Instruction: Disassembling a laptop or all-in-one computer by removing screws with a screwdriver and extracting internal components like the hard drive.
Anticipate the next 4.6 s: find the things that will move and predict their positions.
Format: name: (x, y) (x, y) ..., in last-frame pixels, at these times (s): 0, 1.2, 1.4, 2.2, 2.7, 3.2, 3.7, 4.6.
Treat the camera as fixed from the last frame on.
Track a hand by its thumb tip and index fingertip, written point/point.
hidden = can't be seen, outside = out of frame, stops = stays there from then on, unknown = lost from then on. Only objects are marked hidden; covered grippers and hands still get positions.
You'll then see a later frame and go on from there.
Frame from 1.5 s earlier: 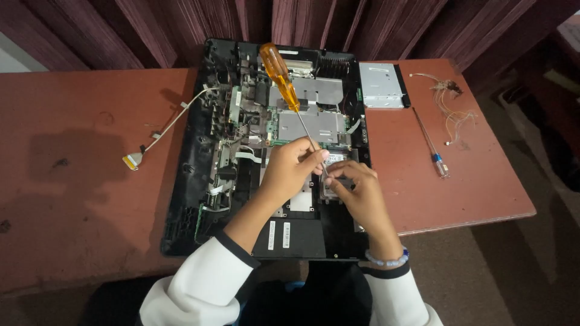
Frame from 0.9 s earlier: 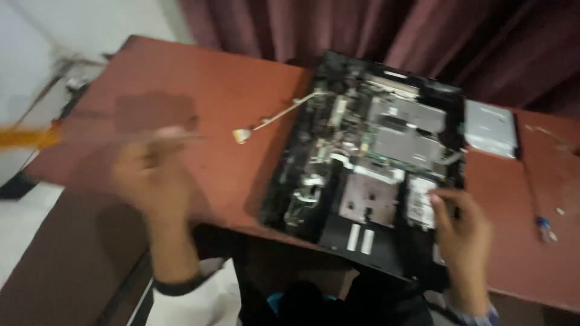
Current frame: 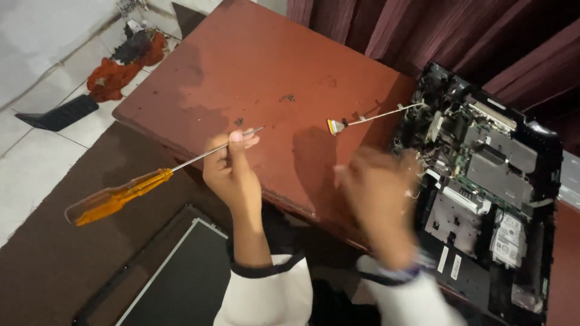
orange-handled screwdriver: (167, 173) outside outside outside outside outside outside outside
hard drive with white label: (507, 239) (502, 237) (513, 237) (524, 235) (527, 235) (506, 233) stops
left hand: (236, 132)/(246, 142) (499, 321)/(486, 303) (511, 315)/(489, 299) (520, 308)/(492, 296) (526, 308)/(494, 298) (522, 306)/(498, 292) (521, 307)/(496, 295) (517, 298)/(492, 292)
right hand: (332, 161)/(347, 160) (484, 253)/(504, 201) (492, 249)/(510, 198) (518, 243)/(528, 233) (521, 247)/(530, 235) (522, 254)/(514, 223) (521, 259)/(522, 220) (515, 258)/(515, 220)

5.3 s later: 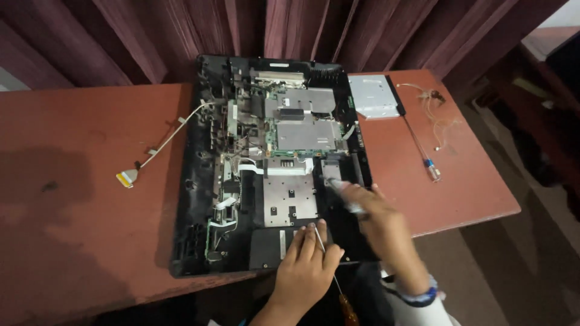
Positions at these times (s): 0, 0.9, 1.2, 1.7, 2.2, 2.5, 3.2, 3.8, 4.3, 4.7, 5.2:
orange-handled screwdriver: (343, 297) (346, 290) (332, 287) (297, 253) (329, 292) (349, 291) (333, 289) outside outside outside outside
hard drive with white label: (349, 195) (401, 176) (401, 176) (396, 174) stops
tiny dark screw: hidden hidden hidden hidden hidden hidden hidden hidden (37, 259) (15, 275) (8, 283)
left hand: (345, 250)/(327, 256) (349, 251)/(331, 253) (333, 254)/(314, 258) (333, 271)/(315, 253) (334, 227)/(339, 227) (339, 227)/(345, 236) (336, 230)/(341, 234) (328, 260)/(318, 268) (33, 293)/(5, 317) (17, 299)/(1, 318) outside
right hand: (368, 217)/(343, 189) (406, 199)/(396, 171) (402, 198)/(396, 171) (359, 202)/(358, 189) (394, 194)/(390, 176) (398, 194)/(393, 178) (398, 195)/(391, 181) (335, 250)/(333, 215) (175, 244)/(189, 243) (126, 233)/(123, 232) (112, 207)/(110, 202)

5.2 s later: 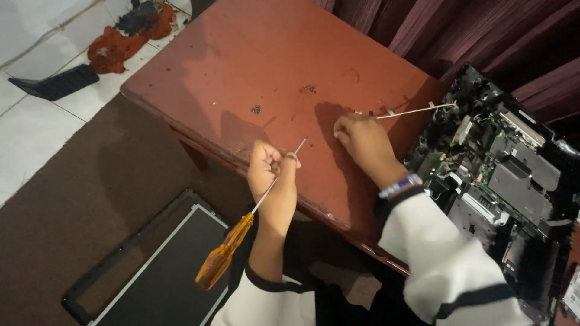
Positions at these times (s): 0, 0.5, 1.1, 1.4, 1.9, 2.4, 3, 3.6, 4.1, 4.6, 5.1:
orange-handled screwdriver: (249, 216) (255, 214) (300, 218) (358, 249) (363, 272) (369, 270) (378, 215) (363, 233) (375, 226) (367, 234) (386, 251)
hard drive with white label: (574, 292) (574, 292) (574, 292) (574, 292) (574, 292) (569, 287) (570, 290) (578, 255) (578, 257) (579, 263) (579, 251)
left hand: (291, 157)/(285, 164) (293, 156)/(285, 164) (353, 169)/(349, 167) (403, 191)/(406, 174) (406, 215)/(406, 208) (394, 203)/(388, 199) (393, 197)/(389, 190) (381, 195)/(377, 192) (391, 194)/(381, 194) (388, 199)/(382, 196) (424, 201)/(411, 203)
right hand: (338, 135)/(340, 131) (338, 128)/(336, 118) (532, 269)/(521, 256) (539, 313)/(549, 290) (543, 311)/(564, 287) (545, 298)/(568, 281) (568, 292)/outside (577, 259)/outside outside outside outside

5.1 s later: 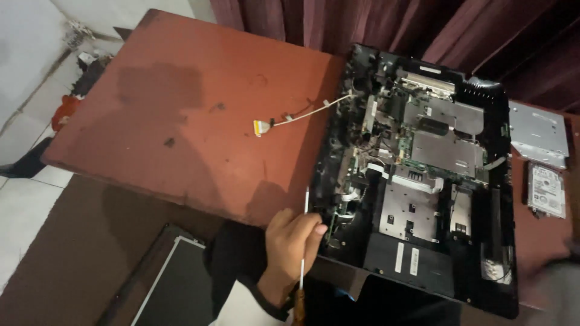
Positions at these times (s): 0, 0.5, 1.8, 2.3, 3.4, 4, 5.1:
orange-handled screwdriver: (300, 292) (293, 289) (281, 129) (420, 71) (436, 75) (462, 64) (496, 77)
display cable with yellow connector: (304, 115) (296, 109) (397, 49) stops
left hand: (320, 226)/(319, 225) (312, 226)/(312, 226) (279, 166)/(301, 154) (454, 95)/(438, 104) (455, 98)/(439, 110) (461, 99)/(445, 111) (455, 108)/(447, 105)
right hand: (533, 158)/(537, 143) (314, 108)/(322, 111) (519, 222)/(527, 182) (446, 92)/(444, 77) (453, 84)/(453, 73) (483, 15)/outside (568, 21)/(555, 2)

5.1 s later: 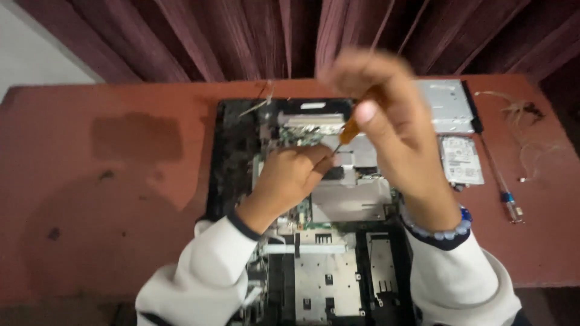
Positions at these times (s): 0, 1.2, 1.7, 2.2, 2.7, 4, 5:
orange-handled screwdriver: (345, 139) (322, 131) (337, 131) (324, 144) (321, 139) (319, 148) (320, 141)
left hand: (335, 160)/(328, 156) (326, 147)/(314, 156) (319, 169)/(319, 164) (329, 170)/(321, 172) (323, 167)/(312, 170) stops
right hand: (358, 100)/(346, 68) (300, 141)/(317, 132) (324, 140)/(329, 117) (301, 98)/(274, 75) (306, 127)/(308, 95) (312, 147)/(318, 151) (360, 122)/(340, 151)

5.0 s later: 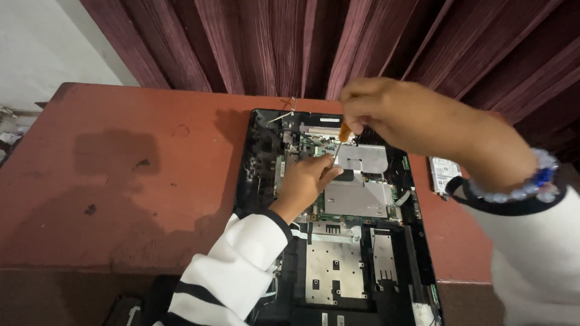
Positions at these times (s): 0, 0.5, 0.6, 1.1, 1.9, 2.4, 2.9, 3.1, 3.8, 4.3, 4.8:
orange-handled screwdriver: (343, 139) (331, 133) (330, 141) (346, 144) (346, 134) (344, 140) (346, 140) (291, 118) (323, 122) (338, 131) (350, 132)
left hand: (340, 169)/(327, 172) (339, 171)/(322, 177) (339, 172)/(322, 179) (343, 169)/(326, 178) (339, 170)/(330, 169) (340, 172)/(339, 169) (341, 169)/(339, 172) (332, 143)/(323, 152) (335, 149)/(325, 158) (340, 154)/(329, 158) (341, 157)/(335, 153)
right hand: (380, 117)/(365, 134) (368, 175)/(359, 144) (365, 167)/(365, 134) (339, 121)/(365, 113) (358, 107)/(369, 87) (362, 107)/(360, 88) (406, 94)/(352, 85) (339, 124)/(332, 115) (333, 135)/(329, 132) (339, 129)/(332, 124) (364, 110)/(351, 106)

